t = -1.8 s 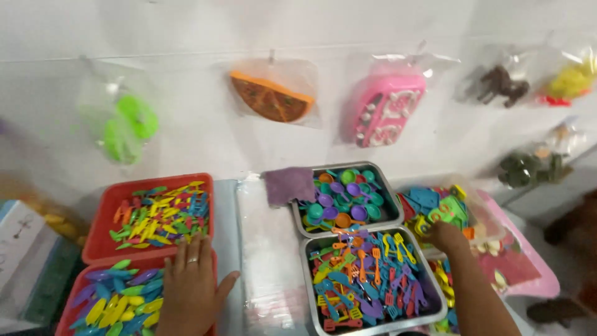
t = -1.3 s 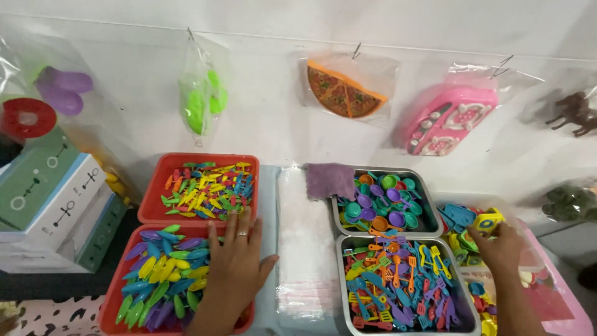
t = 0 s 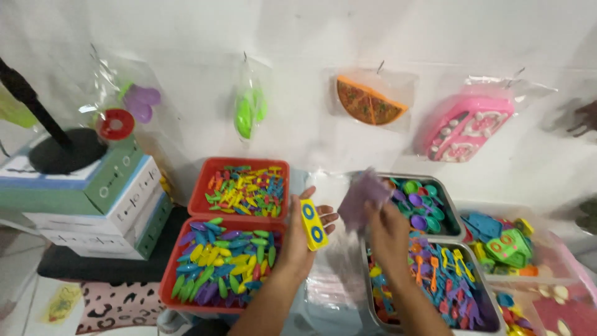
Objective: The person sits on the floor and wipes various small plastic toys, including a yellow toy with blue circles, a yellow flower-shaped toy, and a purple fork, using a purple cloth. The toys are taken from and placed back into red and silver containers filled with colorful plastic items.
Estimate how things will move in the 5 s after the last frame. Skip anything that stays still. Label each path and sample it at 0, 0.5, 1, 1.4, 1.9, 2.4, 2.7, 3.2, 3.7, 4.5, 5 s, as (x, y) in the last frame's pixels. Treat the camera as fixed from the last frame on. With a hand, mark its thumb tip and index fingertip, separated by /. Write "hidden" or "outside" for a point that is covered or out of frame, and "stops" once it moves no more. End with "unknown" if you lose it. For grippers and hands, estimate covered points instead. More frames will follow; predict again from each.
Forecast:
yellow toy stove with blue circles: (312, 224) (316, 210) (323, 208) (329, 206) (329, 215) (317, 217) (316, 214) (312, 215) (300, 223) (304, 213) (308, 209)
purple cloth: (362, 200) (364, 213) (358, 205) (351, 207) (368, 198) (358, 205) (331, 220) (326, 209) (310, 230) (307, 219) (311, 213)
left hand: (289, 195)/(311, 188) (295, 213)/(321, 192) (312, 218)/(329, 193) (332, 223)/(332, 188) (321, 216)/(341, 192) (301, 212)/(325, 187) (303, 217)/(327, 189) (302, 216)/(323, 192) (275, 201)/(304, 185) (286, 205)/(314, 188) (296, 207)/(318, 188)
right hand: (368, 203)/(363, 213) (334, 271)/(322, 233) (335, 266)/(331, 224) (335, 267)/(328, 232) (344, 254)/(338, 227) (328, 268)/(324, 244) (316, 272)/(318, 243) (340, 263)/(325, 227) (313, 279)/(307, 264) (324, 273)/(307, 246) (328, 264)/(316, 231)

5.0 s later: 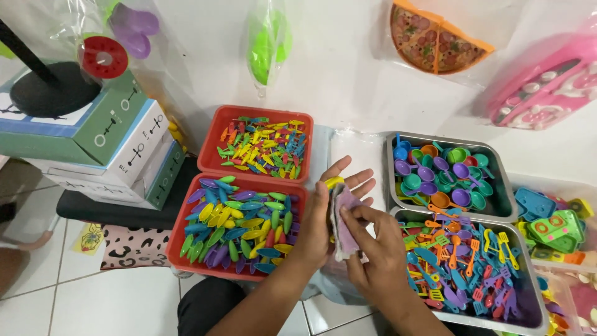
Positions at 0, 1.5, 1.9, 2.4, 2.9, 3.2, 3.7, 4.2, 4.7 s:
yellow toy stove with blue circles: (333, 185) hidden (336, 249) (301, 199) hidden hidden hidden (332, 185) (328, 185)
purple cloth: (343, 220) (359, 225) (346, 217) (315, 239) (344, 220) (352, 218) (363, 226) (341, 234) (337, 238)
left hand: (319, 182)/(348, 158) (338, 205)/(357, 170) (303, 180)/(345, 174) (261, 173)/(295, 176) (315, 200)/(356, 184) (342, 222)/(361, 173) (362, 232)/(366, 201) (315, 181)/(339, 161) (305, 181)/(334, 156)
right hand: (352, 249)/(341, 212) (351, 247)/(349, 220) (362, 248)/(347, 202) (325, 266)/(309, 237) (346, 245)/(340, 205) (351, 236)/(345, 193) (362, 242)/(360, 202) (334, 266)/(332, 223) (335, 301)/(327, 213)

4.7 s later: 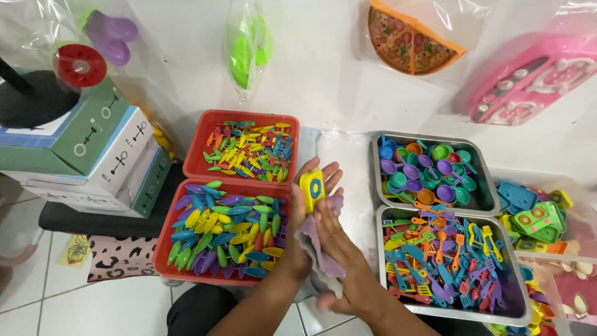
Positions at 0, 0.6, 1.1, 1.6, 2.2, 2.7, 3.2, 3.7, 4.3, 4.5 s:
yellow toy stove with blue circles: (313, 189) (332, 195) (319, 189) (335, 191) (329, 193) (318, 186) (329, 187) (333, 186) (338, 192) (327, 197)
purple cloth: (323, 241) (331, 246) (334, 235) (343, 211) (342, 208) (326, 218) (330, 224) (336, 217) (343, 216) (336, 222)
left hand: (291, 186)/(318, 161) (305, 191)/(329, 164) (303, 196)/(321, 167) (334, 201)/(349, 170) (320, 194)/(347, 171) (299, 184)/(327, 162) (313, 191)/(340, 168) (322, 192)/(345, 171) (327, 198)/(348, 174) (315, 192)/(337, 165)
right hand: (322, 303)/(313, 217) (340, 243)/(340, 202) (331, 232)/(333, 224) (336, 240)/(354, 187) (339, 228)/(340, 191) (322, 247)/(316, 214) (326, 241)/(328, 206) (325, 239)/(334, 196) (330, 238)/(348, 196) (325, 243)/(334, 212)

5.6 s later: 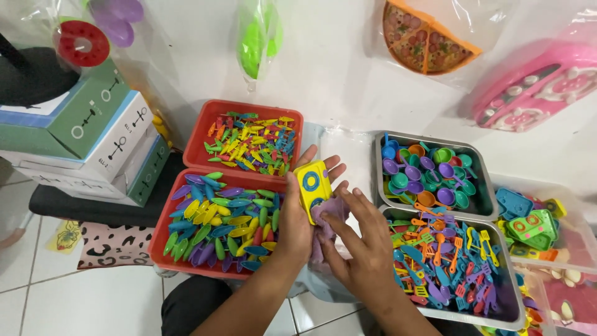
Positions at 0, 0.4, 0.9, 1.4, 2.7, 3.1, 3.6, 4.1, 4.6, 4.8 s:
yellow toy stove with blue circles: (314, 190) (317, 191) (314, 192) (326, 198) (331, 198) (336, 190) (337, 190) (340, 187) (354, 198) (351, 199)
purple cloth: (328, 218) (331, 217) (330, 225) (335, 224) (338, 215) (345, 212) (343, 211) (344, 213) (368, 204) (364, 204)
left hand: (286, 172)/(316, 147) (289, 174)/(321, 148) (288, 177)/(317, 149) (303, 183)/(339, 161) (318, 185)/(347, 164) (318, 186)/(347, 166) (323, 187)/(349, 168) (328, 189)/(352, 171) (357, 204)/(370, 177) (356, 203)/(367, 177)
right hand: (323, 237)/(324, 217) (322, 236)/(331, 204) (320, 240)/(328, 218) (323, 240)/(344, 192) (337, 221)/(338, 190) (339, 225)/(341, 208) (345, 222)/(344, 207) (341, 224)/(341, 213) (364, 215)/(367, 205) (361, 214)/(364, 204)

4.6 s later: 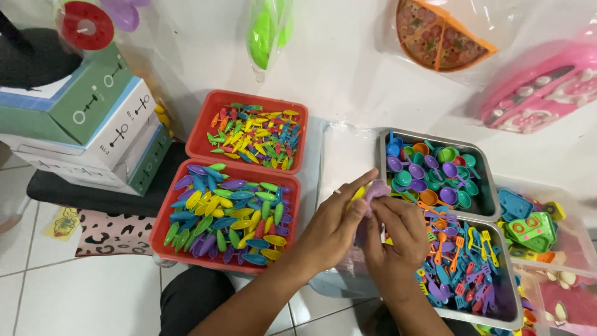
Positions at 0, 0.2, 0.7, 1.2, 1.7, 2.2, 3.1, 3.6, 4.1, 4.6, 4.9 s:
yellow toy stove with blue circles: (358, 194) (355, 196) (356, 191) (353, 188) (325, 186) (355, 183) (338, 183) (337, 181) (346, 185) (345, 204) (344, 215)
purple cloth: (371, 201) (368, 201) (358, 209) (353, 208) (335, 218) (354, 203) (332, 214) (332, 212) (341, 211) (360, 211) (363, 199)
left hand: (362, 200)/(375, 174) (360, 199)/(372, 174) (347, 195)/(367, 173) (340, 190)/(366, 171) (297, 174)/(332, 148) (331, 184)/(366, 169) (315, 173)/(345, 156) (311, 169)/(346, 153) (312, 184)/(359, 164) (354, 207)/(354, 229) (340, 194)/(364, 199)
right hand: (367, 212)/(370, 202) (364, 211)/(368, 201) (358, 213)/(359, 203) (344, 229)/(344, 217) (334, 231)/(333, 219) (344, 223)/(342, 213) (331, 234)/(325, 210) (328, 234)/(322, 210) (344, 225)/(338, 203) (364, 216)/(361, 199) (375, 210)/(372, 195)

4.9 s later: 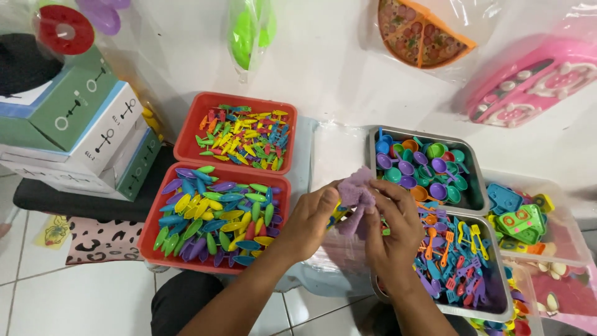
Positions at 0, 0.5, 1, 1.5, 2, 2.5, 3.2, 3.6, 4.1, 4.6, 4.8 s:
yellow toy stove with blue circles: (337, 213) (329, 202) (322, 191) (327, 177) (323, 188) (322, 184) (323, 196) (314, 192) (322, 189) (335, 201) (336, 216)
purple cloth: (355, 196) (387, 204) (383, 184) (328, 199) (331, 202) (331, 192) (339, 193) (332, 198) (335, 203) (361, 187) (362, 187)
left hand: (332, 191)/(357, 196) (346, 194)/(343, 182) (309, 166)/(335, 163) (306, 174)/(338, 156) (304, 173)/(332, 157) (305, 169)/(335, 155) (306, 173)/(336, 158) (294, 166)/(316, 156) (303, 189)/(330, 175) (348, 206)/(348, 171) (330, 182)/(353, 186)
right hand: (367, 207)/(364, 192) (410, 198)/(392, 185) (390, 189)/(377, 193) (331, 228)/(324, 193) (340, 224)/(330, 203) (325, 235)/(327, 199) (341, 220)/(335, 209) (339, 226)/(335, 214) (337, 225)/(336, 214) (358, 210)/(359, 194) (357, 211)/(359, 193)

